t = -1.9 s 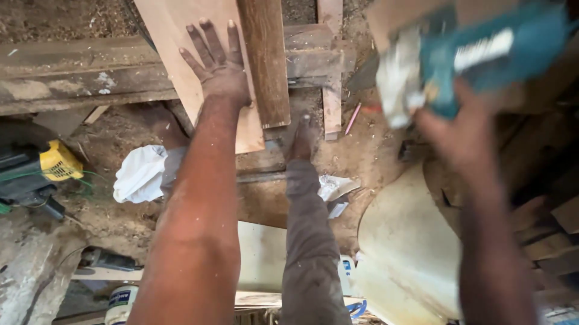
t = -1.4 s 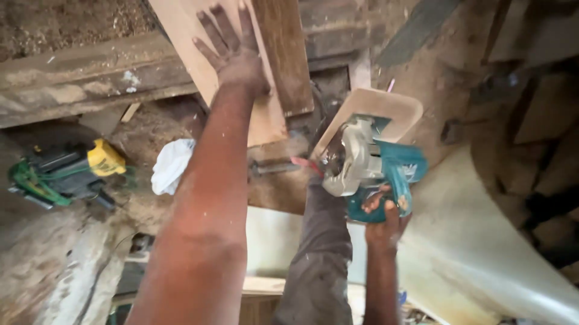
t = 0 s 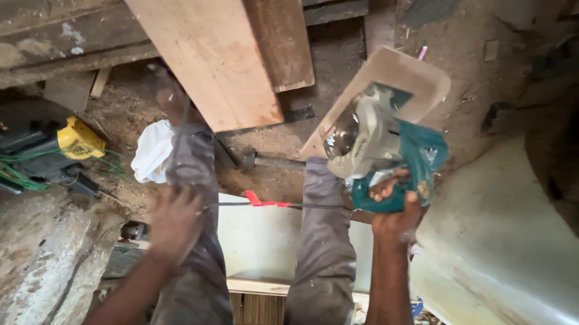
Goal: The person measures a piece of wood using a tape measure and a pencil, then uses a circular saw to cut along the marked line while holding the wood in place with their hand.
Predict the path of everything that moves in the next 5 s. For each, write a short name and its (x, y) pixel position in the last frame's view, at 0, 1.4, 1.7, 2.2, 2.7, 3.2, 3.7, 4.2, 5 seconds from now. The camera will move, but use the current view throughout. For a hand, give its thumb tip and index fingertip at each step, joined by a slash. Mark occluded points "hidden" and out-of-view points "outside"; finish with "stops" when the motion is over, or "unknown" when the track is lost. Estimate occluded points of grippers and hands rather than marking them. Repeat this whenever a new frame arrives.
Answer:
teal circular saw with wooden base: (385, 143) (337, 123) (365, 149) (379, 172) (341, 125) (335, 115) (333, 118) (327, 114) (338, 113)
black power cord with red tape: (264, 202) hidden hidden (249, 212) (272, 148) (274, 126) (268, 135) (240, 167) (230, 174)
left hand: (204, 211)/(202, 193) (248, 63)/outside (222, 156)/(229, 152) (201, 190)/(206, 176) (224, 69)/outside (216, 86)/outside (198, 117)/(218, 78) (130, 137)/(134, 133) (96, 71)/(83, 57)
right hand: (411, 193)/(402, 171) (336, 167)/(345, 155) (393, 202)/(389, 186) (430, 222)/(415, 207) (337, 170)/(347, 156) (332, 161)/(340, 148) (340, 156)/(343, 149) (335, 155)/(338, 150) (342, 156)/(344, 153)

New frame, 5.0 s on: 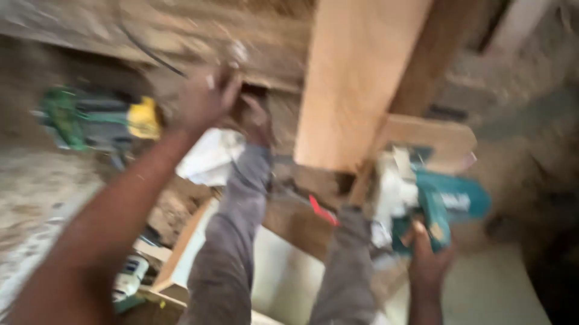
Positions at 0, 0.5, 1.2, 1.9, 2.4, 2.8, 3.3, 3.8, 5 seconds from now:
teal circular saw with wooden base: (421, 188) (419, 187) (420, 191) (438, 167) (472, 120) (535, 54) (551, 16) outside outside
black power cord with red tape: (321, 209) (327, 207) (342, 211) (352, 202) (369, 182) (389, 169) (409, 134) (425, 120) outside
left hand: (241, 88)/(234, 73) (358, 131)/(374, 60) (358, 139)/(371, 56) (356, 118)/(375, 50) (355, 118)/(373, 51) (351, 111)/(374, 52) (349, 106)/(377, 53) (373, 94)/(397, 18) outside
right hand: (416, 223)/(416, 221) (416, 226)/(418, 220) (406, 229)/(415, 220) (427, 203)/(430, 202) (465, 155)/(466, 156) (532, 74)/(528, 81) outside outside unknown

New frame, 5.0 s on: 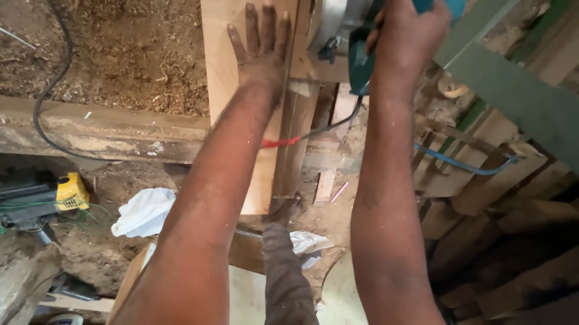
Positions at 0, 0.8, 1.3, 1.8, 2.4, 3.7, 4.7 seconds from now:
teal circular saw with wooden base: (362, 27) outside outside outside outside hidden hidden
black power cord with red tape: (280, 143) (300, 80) (316, 30) outside outside outside hidden
left hand: (254, 81)/(286, 14) (295, 94)/(283, 23) (282, 74)/(285, 35) outside outside outside outside

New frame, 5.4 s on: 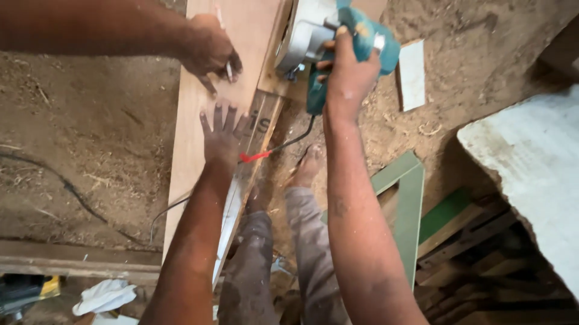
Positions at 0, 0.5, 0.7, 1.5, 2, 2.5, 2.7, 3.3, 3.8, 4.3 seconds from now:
teal circular saw with wooden base: (330, 43) (342, 33) (345, 39) (340, 42) (341, 40) (330, 58) (328, 58) (337, 53) stops
light wooden plank: (204, 108) (204, 108) (204, 108) (204, 108) (204, 108) (204, 108) (194, 129) (209, 121) (210, 115) (216, 109)
black power cord with red tape: (255, 157) (263, 152) (264, 155) (262, 160) (266, 158) (279, 143) (286, 132) stops
left hand: (234, 144)/(246, 113) (239, 137)/(245, 113) (237, 136)/(245, 112) (233, 147)/(246, 113) (235, 147)/(246, 110) (227, 124)/(248, 81) (232, 107)/(255, 54) (214, 115)/(155, 84) (201, 134)/(178, 126) (211, 90)/(179, 77)
right hand: (345, 29)/(342, 35) (347, 26)/(345, 34) (350, 29)/(347, 37) (348, 32)/(344, 41) (348, 32)/(345, 40) (350, 33)/(346, 48) stops

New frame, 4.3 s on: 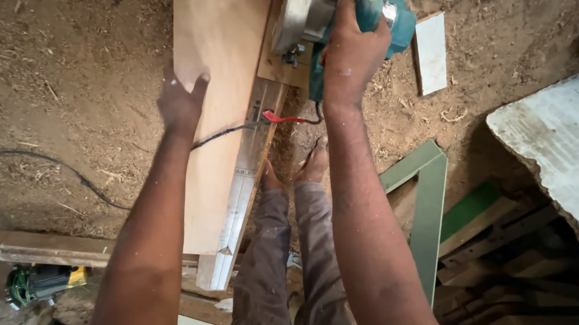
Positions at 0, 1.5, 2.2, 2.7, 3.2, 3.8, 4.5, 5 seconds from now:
teal circular saw with wooden base: (330, 25) (326, 33) (333, 20) (339, 1) outside outside outside outside
light wooden plank: (219, 99) (217, 94) outside stops
black power cord with red tape: (282, 118) (284, 119) (282, 118) (278, 115) (285, 98) (286, 94) (287, 89) (265, 51)
left hand: (208, 78)/(175, 66) (187, 100)/(178, 105) (244, 76)/outside (238, 16)/outside (237, 25)/outside (230, 31)/outside (230, 27)/outside (238, 10)/outside
right hand: outside/(345, 16) (348, 1)/(347, 14) outside/(341, 17) outside/(345, 2) outside outside outside outside

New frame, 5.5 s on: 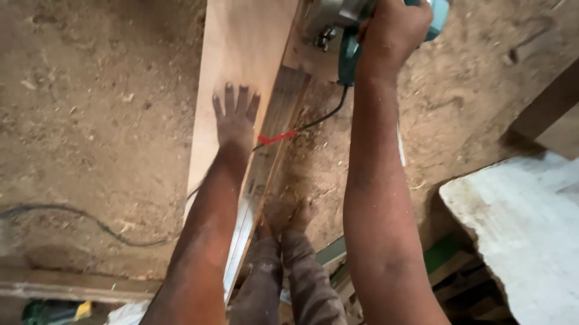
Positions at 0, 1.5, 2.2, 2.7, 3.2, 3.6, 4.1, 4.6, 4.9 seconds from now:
teal circular saw with wooden base: (353, 23) outside outside outside outside outside (529, 224) outside outside
black power cord with red tape: (277, 138) outside outside outside outside (442, 16) (375, 196) (477, 306) outside
left hand: (246, 123)/(258, 92) outside outside outside outside outside (264, 142)/(241, 102) outside outside
right hand: outside/(386, 4) outside outside unknown

